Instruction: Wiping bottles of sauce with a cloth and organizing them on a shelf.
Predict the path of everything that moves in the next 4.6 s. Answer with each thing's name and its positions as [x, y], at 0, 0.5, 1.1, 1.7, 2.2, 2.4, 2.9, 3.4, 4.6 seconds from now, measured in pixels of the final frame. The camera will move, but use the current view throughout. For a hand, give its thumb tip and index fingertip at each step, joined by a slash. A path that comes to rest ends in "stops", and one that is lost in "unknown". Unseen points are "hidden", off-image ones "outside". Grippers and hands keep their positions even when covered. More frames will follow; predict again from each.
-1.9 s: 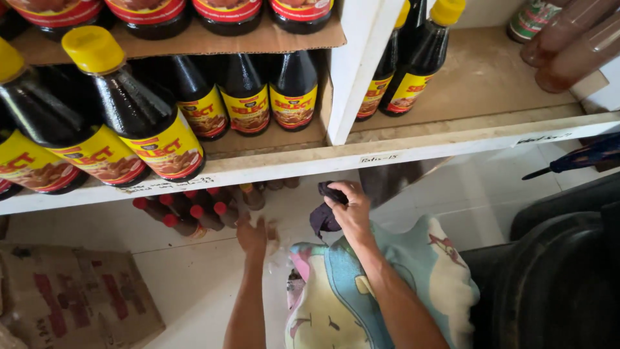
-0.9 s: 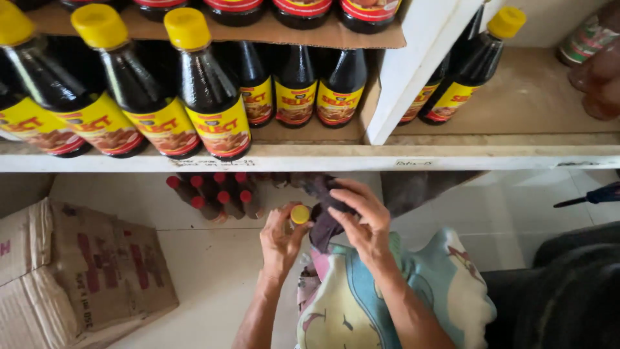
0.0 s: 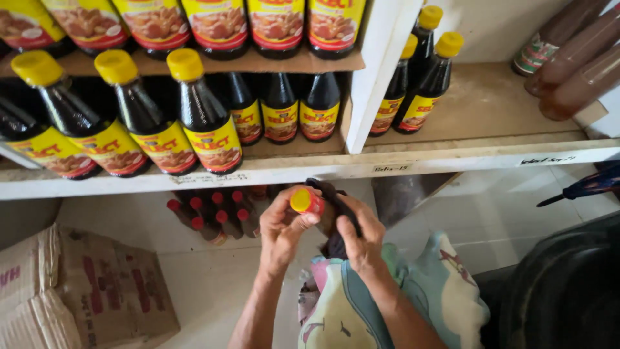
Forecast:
dark purple cloth: [339, 218] [369, 247] [379, 233] [402, 246] [430, 235] [437, 227] [476, 211] [491, 199] [469, 195]
brown sauce bottle with yellow cap and red seal: [316, 209] [320, 205] [350, 186] [419, 182] [462, 164] [473, 160] [554, 132] outside [616, 103]
left hand: [319, 218]/[311, 192] [279, 197]/[279, 170] [324, 169]/[314, 149] [402, 154]/[411, 126] [465, 114]/[447, 97] [475, 108]/[457, 96] [560, 90]/[533, 67] outside [596, 138]/[590, 85]
right hand: [338, 219]/[340, 199] [377, 194]/[340, 195] [405, 196]/[372, 189] [411, 188]/[374, 192] [469, 199]/[433, 194] [470, 200]/[446, 202] [512, 191]/[508, 188] [512, 177]/[509, 176] [463, 181]/[464, 173]

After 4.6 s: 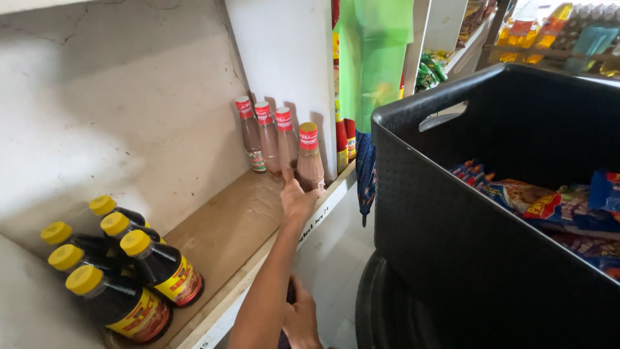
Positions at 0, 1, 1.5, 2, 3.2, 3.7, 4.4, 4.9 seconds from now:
dark purple cloth: [290, 296] hidden hidden hidden [315, 268] [327, 224] [332, 204] [330, 205]
brown sauce bottle with yellow cap and red seal: [310, 163] [312, 156] [312, 155] [316, 148] [311, 154] [314, 153] [321, 147] [318, 149]
left hand: [322, 189]/[289, 161] [328, 184]/[294, 170] [322, 186]/[297, 175] [324, 186]/[300, 172] [308, 192]/[294, 181] [305, 189]/[274, 173] [315, 189]/[289, 170] [313, 193]/[285, 176]
right hand: [274, 292]/[273, 280] [286, 279]/[284, 273] [279, 292]/[275, 288] [275, 292]/[277, 281] [311, 259]/[324, 244] [299, 190]/[323, 172] [308, 184]/[329, 170] [307, 189]/[330, 172]

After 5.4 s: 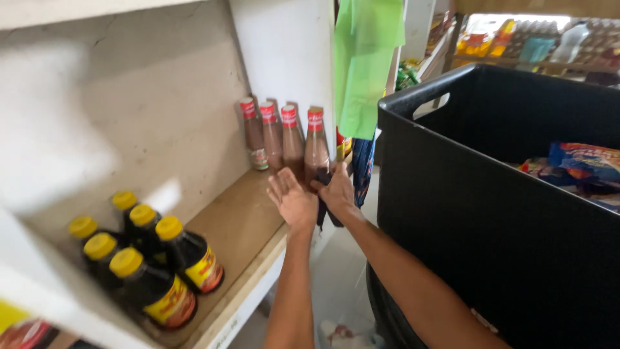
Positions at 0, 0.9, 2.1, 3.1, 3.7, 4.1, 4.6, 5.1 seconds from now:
dark purple cloth: [327, 199] [270, 328] outside outside outside outside outside outside
left hand: [307, 192]/[282, 173] outside outside outside outside outside outside outside
right hand: [311, 183]/[334, 169] [270, 290]/[278, 268] outside/[227, 346] outside outside outside outside outside

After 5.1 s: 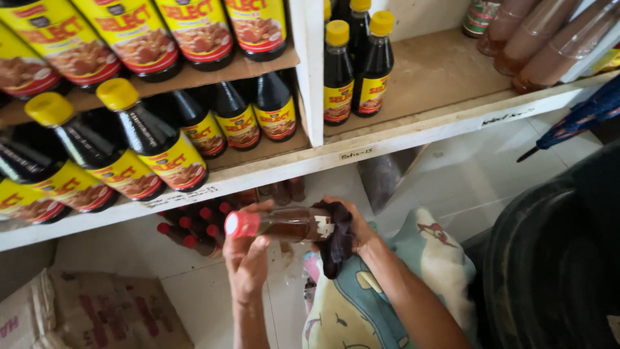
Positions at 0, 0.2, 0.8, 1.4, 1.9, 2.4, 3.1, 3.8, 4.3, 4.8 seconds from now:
dark purple cloth: [336, 238] [330, 225] [367, 199] [412, 188] [450, 159] [452, 114] [475, 108] [483, 104] stops
brown sauce bottle with white cap and red seal: [284, 224] [283, 216] [321, 184] [389, 135] [451, 73] [455, 34] [451, 21] [457, 7] [459, 3] [460, 2]
left hand: [264, 238]/[255, 209] [278, 221]/[266, 198] [321, 181]/[300, 164] [405, 130]/[374, 107] [484, 124]/[456, 40] [477, 67]/[462, 25] [463, 50]/[452, 15] [461, 46]/[451, 3] [462, 42]/[449, 13] [463, 38]/[450, 10]
right hand: [326, 195]/[301, 213] [340, 193]/[320, 197] [377, 191]/[370, 184] [436, 169]/[420, 162] [496, 119]/[480, 113] [480, 75]/[479, 80] [457, 70]/[465, 71] [461, 68]/[460, 76] stops

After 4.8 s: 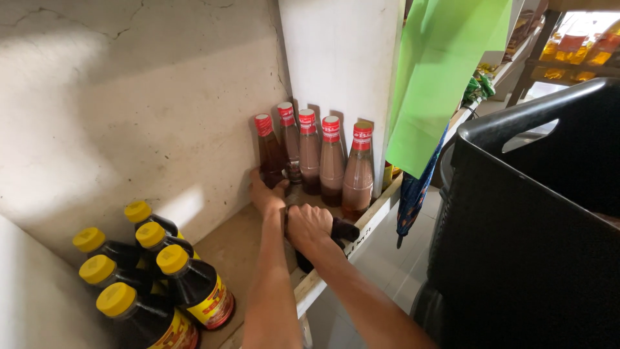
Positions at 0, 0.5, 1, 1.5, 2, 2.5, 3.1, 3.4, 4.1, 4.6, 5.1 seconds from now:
dark purple cloth: [331, 236] [327, 237] [323, 303] outside outside outside outside outside outside outside outside
left hand: [286, 183]/[262, 169] [275, 188]/[254, 185] outside unknown
right hand: [294, 219]/[296, 222] [288, 216]/[294, 217] [252, 282]/[262, 278] outside outside outside outside outside outside outside outside

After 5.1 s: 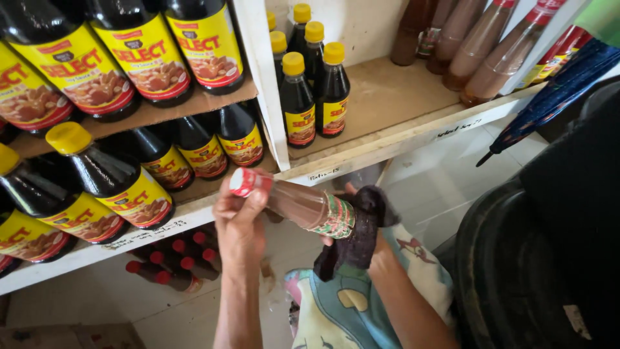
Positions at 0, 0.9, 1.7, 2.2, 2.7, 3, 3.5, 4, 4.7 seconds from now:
dark purple cloth: [358, 231] [363, 193] [377, 225] [376, 189] [412, 221] [425, 181] [415, 182] [430, 220] [382, 231]
brown sauce bottle with green label: [298, 205] [380, 158] [397, 149] [396, 137] [399, 137] [412, 130] [414, 102] [410, 101] [443, 121]
left hand: [261, 192]/[255, 172] [337, 151]/[336, 129] [351, 138]/[348, 121] [344, 121]/[336, 109] [334, 108]/[329, 98] [340, 103]/[338, 95] [337, 90]/[335, 75] [306, 67]/[322, 49] [313, 79]/[347, 57]
right hand: [357, 190]/[334, 193] [358, 177]/[367, 158] [375, 187]/[374, 176] [379, 212]/[363, 195] [427, 200]/[419, 187] [416, 186]/[420, 164] [398, 186]/[389, 153] [461, 192]/[468, 177] [440, 179]/[414, 173]

